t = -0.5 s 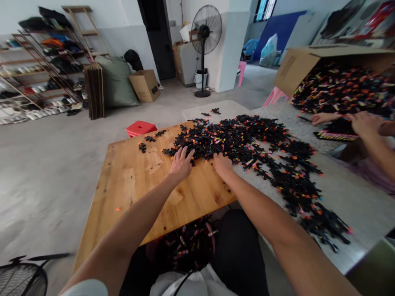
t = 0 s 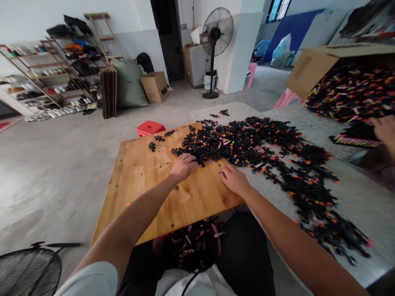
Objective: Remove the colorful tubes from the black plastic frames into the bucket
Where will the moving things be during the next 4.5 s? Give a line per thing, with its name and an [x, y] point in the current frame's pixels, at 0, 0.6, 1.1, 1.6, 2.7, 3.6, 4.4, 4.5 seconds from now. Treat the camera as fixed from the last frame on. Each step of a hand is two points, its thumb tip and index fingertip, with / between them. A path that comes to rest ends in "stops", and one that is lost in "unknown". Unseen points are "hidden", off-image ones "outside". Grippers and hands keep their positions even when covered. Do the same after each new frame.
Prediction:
black plastic toy gun frame: [193, 161] [176, 188] [183, 189] [184, 204] [191, 201] hidden hidden hidden
colorful tube: [221, 173] [212, 191] [206, 192] [198, 192] [201, 200] hidden hidden hidden
black plastic toy gun frame: hidden [161, 183] [155, 194] stops
left hand: [196, 165]/[198, 165] [182, 190]/[180, 189] [184, 192]/[184, 191] [188, 193]/[191, 194] [197, 208]/[197, 200] [176, 179]/[174, 175] [184, 186]/[184, 182] [185, 184]/[185, 182]
right hand: [223, 174]/[222, 173] [212, 192]/[212, 192] [205, 194]/[205, 195] [198, 192]/[196, 192] [201, 201]/[199, 200] [219, 146]/[218, 140] [250, 174]/[246, 170] [251, 170]/[248, 169]

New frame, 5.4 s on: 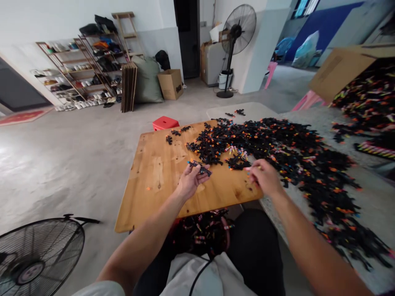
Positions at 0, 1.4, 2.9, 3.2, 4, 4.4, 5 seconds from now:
black plastic toy gun frame: hidden hidden hidden [225, 158] [225, 165] [222, 173] [218, 170]
colorful tube: hidden hidden [252, 162] [239, 170] [238, 172] [239, 169] [233, 177]

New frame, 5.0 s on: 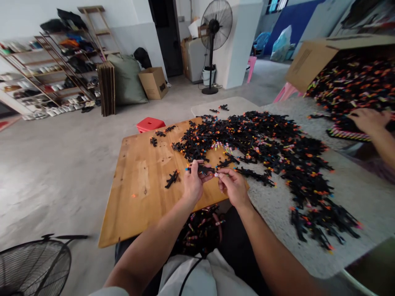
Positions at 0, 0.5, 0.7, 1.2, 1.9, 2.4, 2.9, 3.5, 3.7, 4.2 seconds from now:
black plastic toy gun frame: [201, 169] [203, 172] [203, 173] [202, 173] [201, 173] [194, 178] hidden hidden hidden hidden
colorful tube: [217, 174] [218, 177] [219, 178] [217, 177] [215, 177] [208, 180] hidden hidden hidden hidden
colorful tube: hidden hidden hidden hidden hidden hidden [218, 144] [215, 149] [215, 158] [210, 169]
left hand: [196, 160]/[202, 162] [200, 162]/[205, 164] [200, 162]/[205, 164] [197, 162]/[203, 164] [197, 163]/[203, 167] [191, 169]/[197, 174] [204, 206]/[207, 203] [203, 164]/[204, 162] [201, 165]/[204, 163] [205, 170]/[209, 169]
right hand: [219, 174]/[218, 174] [219, 176]/[220, 175] [221, 175]/[221, 177] [219, 174]/[220, 176] [217, 175]/[219, 175] [211, 178]/[211, 180] [220, 144]/[221, 147] [213, 149]/[214, 154] [211, 159]/[211, 160] [210, 170]/[208, 171]

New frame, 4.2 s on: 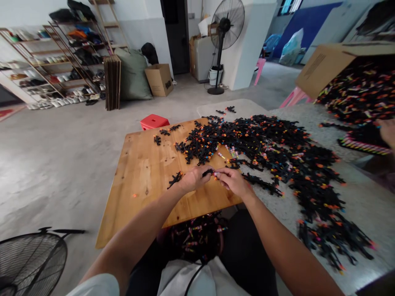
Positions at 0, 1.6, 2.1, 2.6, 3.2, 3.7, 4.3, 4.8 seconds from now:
black plastic toy gun frame: hidden [197, 162] [202, 168] [201, 159] [200, 162] hidden hidden hidden
colorful tube: hidden [220, 155] [211, 169] [211, 169] [207, 175] hidden hidden hidden
colorful tube: hidden hidden hidden hidden hidden hidden [229, 147] [225, 155]
left hand: [210, 174]/[214, 174] [202, 165]/[200, 166] [205, 161]/[205, 166] [206, 160]/[205, 165] [204, 165]/[202, 170] [196, 211]/[195, 210] [216, 155]/[223, 150] [210, 148]/[211, 149]
right hand: [216, 174]/[214, 175] [219, 155]/[220, 158] [211, 170]/[211, 171] [210, 170]/[209, 170] [205, 177]/[203, 179] [226, 147]/[227, 150] [227, 150]/[230, 151] [223, 156]/[223, 158]

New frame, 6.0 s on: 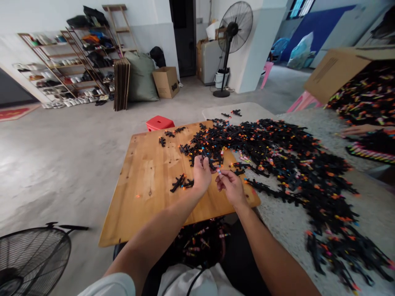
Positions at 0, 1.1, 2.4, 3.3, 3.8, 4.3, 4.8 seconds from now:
black plastic toy gun frame: hidden [215, 159] [212, 194] [214, 192] [214, 195] [217, 191] [218, 195]
colorful tube: hidden hidden [222, 181] [222, 188] [220, 202] [226, 188] [226, 192]
left hand: [206, 158]/[206, 159] [221, 159]/[217, 158] [216, 199]/[214, 193] [218, 195]/[217, 193] [220, 197]/[219, 196] [220, 195]/[221, 194] [220, 197]/[219, 197]
right hand: [220, 174]/[218, 174] [220, 155]/[220, 155] [223, 181]/[221, 181] [223, 188]/[220, 188] [220, 199]/[217, 203] [227, 191]/[223, 185] [229, 195]/[224, 190]

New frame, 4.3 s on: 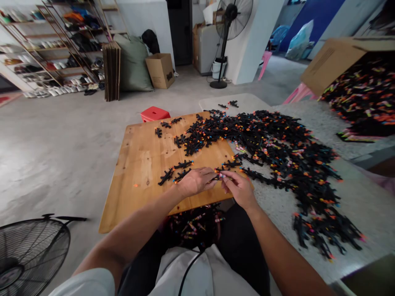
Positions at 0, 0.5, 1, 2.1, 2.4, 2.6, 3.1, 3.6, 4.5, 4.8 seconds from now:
black plastic toy gun frame: [214, 178] [214, 182] [215, 183] [211, 190] [211, 190] [207, 206] hidden hidden hidden hidden
colorful tube: [222, 175] [222, 179] [223, 181] [220, 189] [219, 191] [216, 205] hidden hidden hidden hidden
black plastic toy gun frame: hidden hidden hidden hidden hidden hidden hidden [186, 152] [194, 159] [196, 161]
colorful tube: hidden hidden hidden hidden hidden hidden [237, 145] [219, 161] [206, 173] [208, 173]
left hand: [216, 182]/[217, 181] [216, 184]/[215, 184] [219, 185]/[218, 185] [216, 193]/[215, 196] [215, 195]/[215, 196] [211, 208]/[208, 212] [196, 173]/[196, 176] [190, 154]/[188, 156] [188, 148]/[189, 151] [188, 150]/[190, 152]
right hand: [223, 177]/[219, 173] [224, 181]/[220, 177] [226, 183]/[222, 179] [223, 190]/[218, 187] [223, 195]/[216, 191] [221, 197]/[214, 196] [237, 148]/[237, 150] [216, 162]/[218, 164] [206, 174]/[207, 175] [210, 173]/[210, 174]

